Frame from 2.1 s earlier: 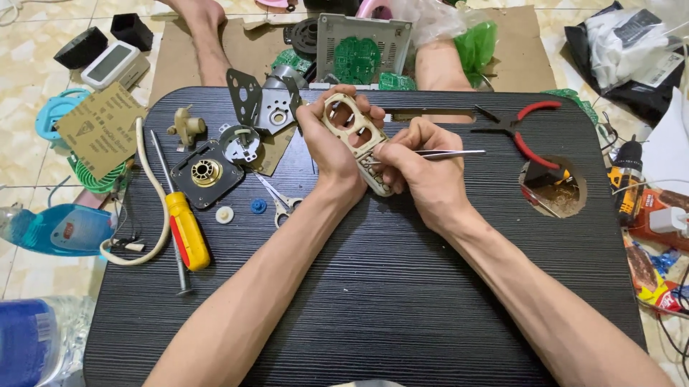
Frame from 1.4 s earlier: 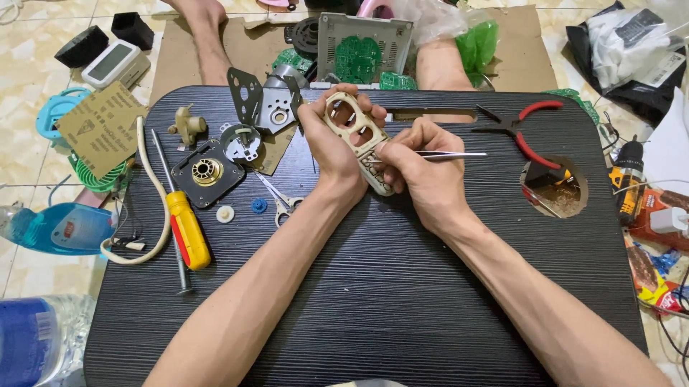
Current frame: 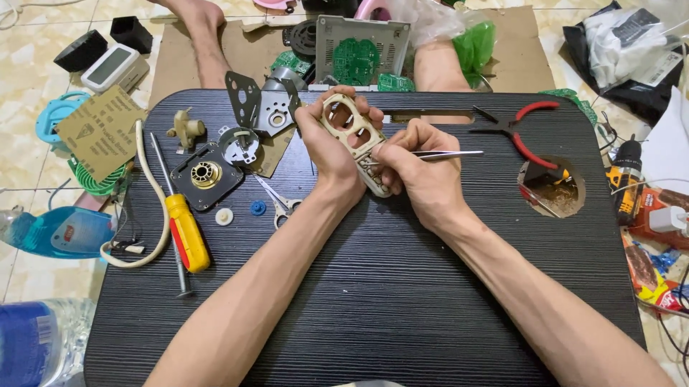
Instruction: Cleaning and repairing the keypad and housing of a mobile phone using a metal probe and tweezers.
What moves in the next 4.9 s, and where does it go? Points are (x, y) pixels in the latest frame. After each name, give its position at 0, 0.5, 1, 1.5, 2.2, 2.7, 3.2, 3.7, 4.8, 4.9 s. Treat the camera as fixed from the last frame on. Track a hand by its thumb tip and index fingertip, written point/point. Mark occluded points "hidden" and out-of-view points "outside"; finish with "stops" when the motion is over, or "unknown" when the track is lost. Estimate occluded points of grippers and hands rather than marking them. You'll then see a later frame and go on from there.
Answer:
metal tweezers: (427, 154) (428, 154) (430, 154) (425, 158) (433, 153) (446, 156) (445, 151) (441, 153) (441, 145) (443, 145)
left hand: (312, 98)/(346, 89) (313, 99)/(345, 90) (311, 100)/(344, 89) (312, 99)/(345, 88) (314, 95)/(351, 82) (322, 90)/(358, 77) (323, 90)/(361, 84) (318, 89)/(355, 86) stops
right hand: (377, 152)/(396, 164) (379, 151)/(398, 163) (380, 148)/(400, 162) (374, 153)/(392, 164) (384, 142)/(404, 154) (397, 138)/(410, 139) (400, 135)/(420, 148) (392, 137)/(409, 152) (391, 133)/(411, 150) (392, 132)/(411, 149)

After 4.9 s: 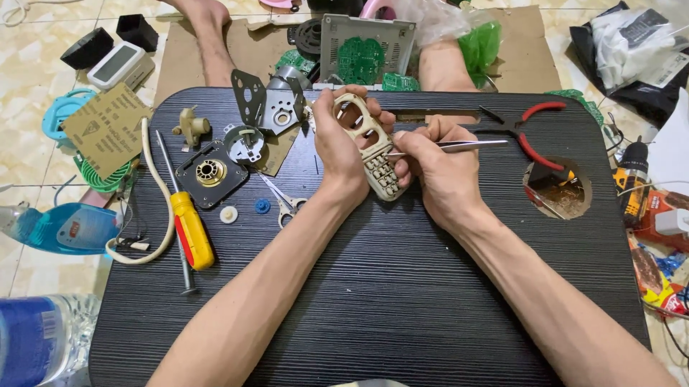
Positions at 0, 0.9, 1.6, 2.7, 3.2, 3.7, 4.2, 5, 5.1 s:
metal tweezers: (448, 147) (445, 149) (444, 152) (448, 163) stops
left hand: (322, 91)/(361, 90) (321, 94)/(358, 93) (340, 78)/(381, 85) (355, 79)/(395, 95) (355, 77)/(396, 93) (350, 78)/(389, 91) stops
right hand: (397, 134)/(415, 151) (392, 138)/(413, 155) (400, 145)/(414, 143) (399, 164)/(415, 166) (399, 165)/(416, 165) (394, 166)/(403, 166) stops

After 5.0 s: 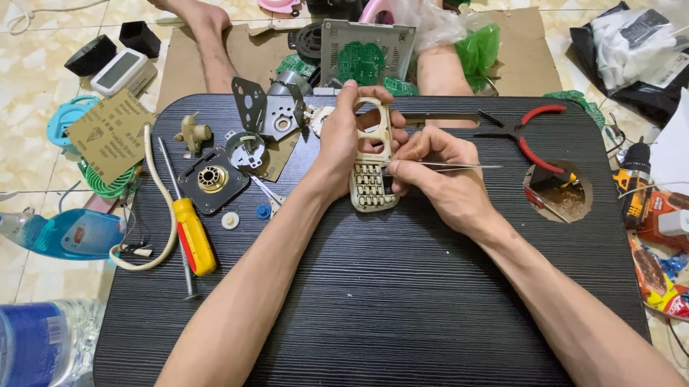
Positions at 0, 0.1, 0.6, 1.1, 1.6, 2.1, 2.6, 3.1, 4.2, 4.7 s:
metal tweezers: (444, 166) (444, 165) (449, 165) (447, 165) (447, 166) (448, 167) (457, 158) (459, 157) (448, 156) (447, 159)
left hand: (348, 82)/(387, 95) (348, 82)/(387, 95) (350, 82)/(389, 96) (349, 77)/(390, 91) (349, 78)/(390, 91) (350, 79)/(393, 92) (348, 79)/(391, 90) (351, 80)/(394, 94) (367, 80)/(411, 80) (367, 76)/(410, 74)
right hand: (392, 169)/(402, 170) (393, 168)/(403, 170) (396, 169)/(410, 171) (393, 167)/(407, 169) (392, 167)/(406, 171) (398, 166)/(411, 169) (402, 160)/(415, 157) (408, 155)/(420, 155) (405, 165)/(410, 160) (400, 167)/(410, 163)

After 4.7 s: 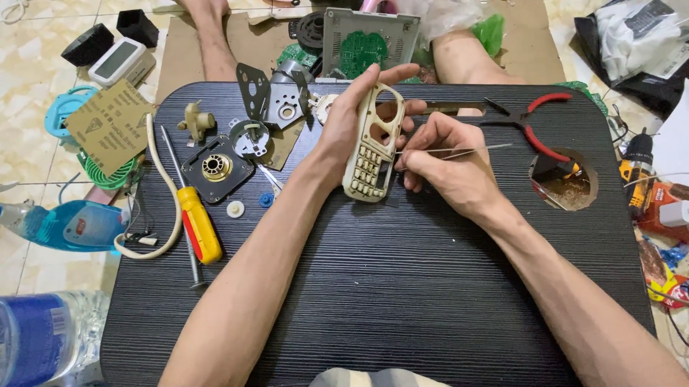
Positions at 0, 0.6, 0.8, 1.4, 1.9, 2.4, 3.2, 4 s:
left hand: (374, 66)/(417, 64) (377, 66)/(420, 75) (374, 67)/(417, 76) (376, 68)/(419, 78) (374, 67)/(416, 81) (374, 71)/(417, 79) (373, 73)/(416, 84) (375, 72)/(419, 88)
right hand: (407, 159)/(417, 155) (405, 162)/(411, 160) (408, 158)/(421, 158) (405, 165)/(410, 165) (411, 149)/(423, 150) (405, 166)/(410, 162) (411, 152)/(422, 154) (418, 142)/(431, 141)

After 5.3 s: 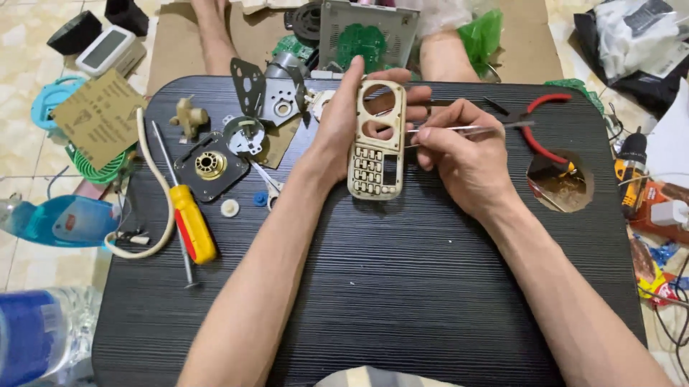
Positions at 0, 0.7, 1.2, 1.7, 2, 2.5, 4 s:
metal tweezers: (470, 129) (455, 98) (453, 97) (445, 97) (444, 100) (446, 100) (454, 99)
left hand: (355, 57)/(408, 72) (396, 81)/(408, 95) (406, 98)/(402, 95) (404, 99)/(408, 97) stops
right hand: (425, 129)/(439, 130) (433, 110)/(423, 110) (429, 107)/(429, 105) (418, 109)/(418, 117) (416, 109)/(416, 121) (419, 104)/(418, 119) (428, 102)/(426, 114)

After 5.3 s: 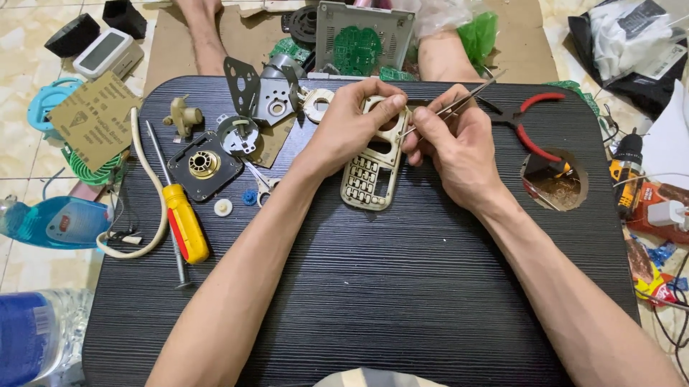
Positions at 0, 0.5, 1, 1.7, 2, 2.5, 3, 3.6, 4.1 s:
cream phone keypad housing: (376, 152) (378, 151) (380, 123) (387, 111) (389, 117) (382, 117) (425, 117) (475, 125) (472, 128)
metal tweezers: (450, 106) (460, 104) (474, 112) (436, 178) (423, 190) (460, 147) (446, 168) (478, 167) (410, 180)
left hand: (402, 97)/(404, 97) (403, 96)/(406, 93) (342, 67)/(360, 59) (343, 83)/(368, 62) (351, 90)/(365, 52) (336, 79)/(350, 61) (381, 90)/(374, 63) (409, 155)/(412, 125) (369, 164)/(379, 140)
right hand: (419, 108)/(429, 111) (433, 102)/(440, 106) (441, 100)/(446, 91) (409, 154)/(410, 145) (397, 162)/(399, 157) (426, 127)/(436, 108) (409, 142)/(438, 130) (453, 143)/(477, 134) (420, 168)/(397, 144)

